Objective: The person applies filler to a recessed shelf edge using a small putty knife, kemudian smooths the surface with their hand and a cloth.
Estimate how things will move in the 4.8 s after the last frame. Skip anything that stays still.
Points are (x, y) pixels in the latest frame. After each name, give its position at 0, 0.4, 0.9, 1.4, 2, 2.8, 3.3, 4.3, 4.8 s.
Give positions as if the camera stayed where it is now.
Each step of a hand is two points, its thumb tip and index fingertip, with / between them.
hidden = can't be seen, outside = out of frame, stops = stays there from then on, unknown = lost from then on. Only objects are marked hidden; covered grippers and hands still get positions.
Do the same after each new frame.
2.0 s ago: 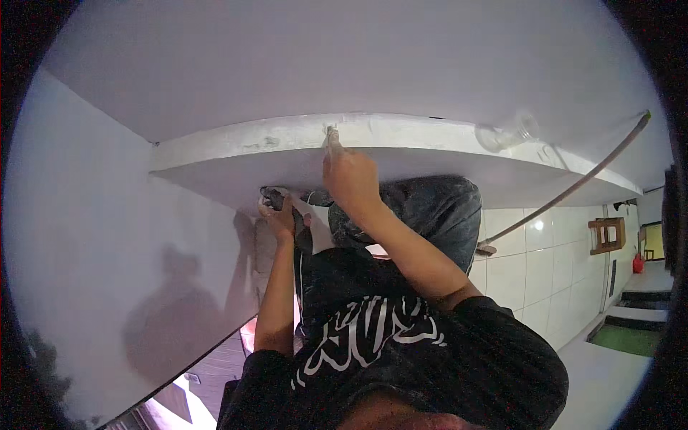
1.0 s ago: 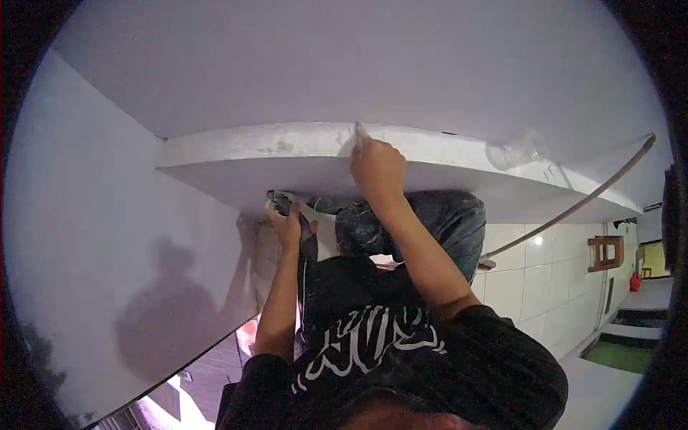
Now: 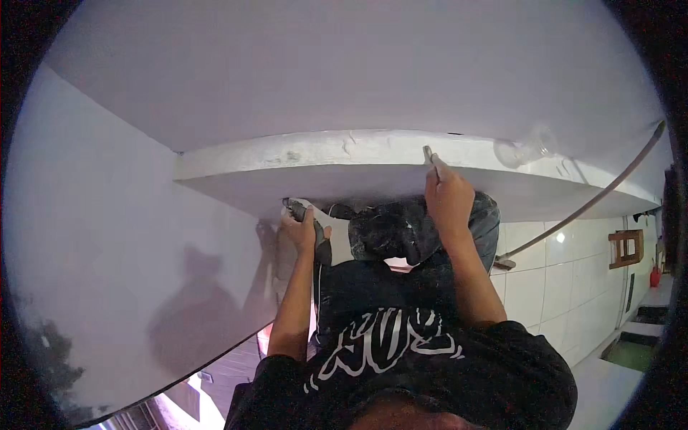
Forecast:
small folded piece of sandpaper: (432, 159) (348, 148) (352, 156) (400, 205) (379, 216) (351, 160) (329, 153) (364, 166) (360, 162)
left hand: (310, 208)/(287, 206) (305, 210)/(282, 208) (307, 207)/(282, 208) (363, 225)/(354, 215) (378, 234)/(380, 228) (354, 161)/(338, 172) (333, 150)/(319, 169) (371, 160)/(353, 184) (361, 156)/(349, 178)
right hand: (431, 173)/(435, 149) (351, 163)/(349, 143) (351, 172)/(354, 146) (405, 216)/(399, 218) (388, 230)/(386, 217) (404, 230)/(403, 220) (404, 227)/(403, 220) (406, 231)/(405, 226) (404, 231)/(403, 226)

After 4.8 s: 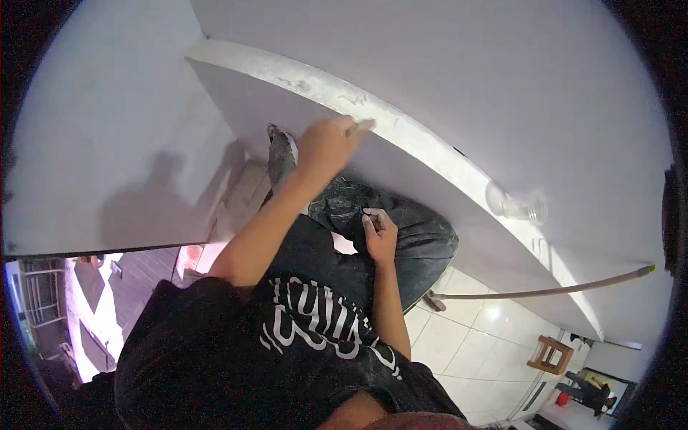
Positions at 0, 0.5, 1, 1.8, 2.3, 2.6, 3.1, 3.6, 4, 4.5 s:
small folded piece of sandpaper: (362, 127) (308, 100) (304, 104) (306, 121) (346, 117) (318, 104) (315, 105) (307, 103) (368, 138) (403, 203)
left hand: (368, 121)/(344, 136) (318, 96)/(297, 116) (311, 98)/(289, 120) (312, 116)/(292, 137) (354, 115)/(335, 131) (326, 100)/(311, 120) (321, 100)/(309, 121) (313, 98)/(296, 118) (373, 133)/(357, 153) (387, 207)/(383, 211)
right hand: (365, 217)/(366, 212) (366, 216)/(367, 213) (366, 216)/(367, 213) (365, 216)/(367, 213) (367, 217)/(367, 215) (365, 217)/(366, 214) (365, 218)/(365, 215) (365, 218)/(366, 214) (366, 218)/(367, 214) (394, 209)/(389, 199)

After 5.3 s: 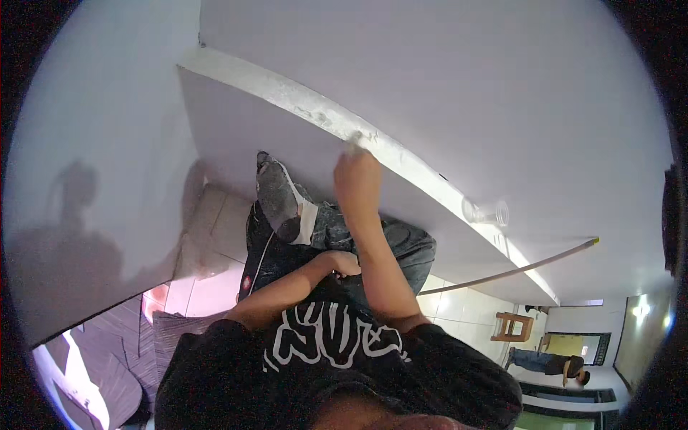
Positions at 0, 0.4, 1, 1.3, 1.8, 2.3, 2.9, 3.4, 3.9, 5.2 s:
small folded piece of sandpaper: (354, 143) (391, 157) (340, 124) (387, 156) (335, 132) (402, 178) (424, 186) (432, 182) (427, 186) (432, 177)
left hand: (364, 269)/(351, 276) (355, 267)/(345, 271) (358, 266)/(343, 273) (353, 265)/(340, 272) (358, 267)/(349, 272) (350, 271)/(338, 276) (326, 274)/(318, 270) (330, 270)/(330, 266) (329, 268)/(330, 258) (344, 262)/(341, 254)
right hand: (351, 154)/(360, 139) (384, 157)/(387, 152) (336, 131)/(340, 138) (387, 161)/(389, 153) (331, 144)/(334, 122) (400, 187)/(403, 174) (416, 204)/(430, 179) (429, 194)/(434, 177) (423, 199)/(427, 183) (430, 180)/(431, 183)

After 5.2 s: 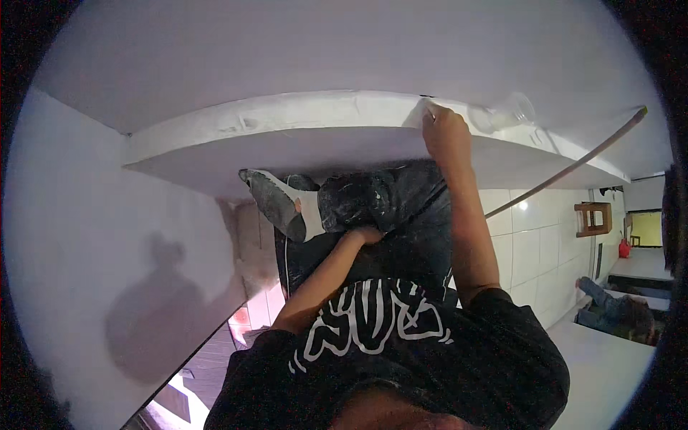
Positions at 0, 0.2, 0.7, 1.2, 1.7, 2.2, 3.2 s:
small folded piece of sandpaper: (429, 107) (414, 115) (405, 114) (394, 109) (449, 112) (439, 114) (449, 114)
right hand: (426, 113)/(431, 114) (412, 122)/(419, 126) (407, 126)/(411, 130) (390, 118)/(397, 123) (440, 114)/(444, 117) (440, 124)/(443, 127) (444, 117)/(446, 119)

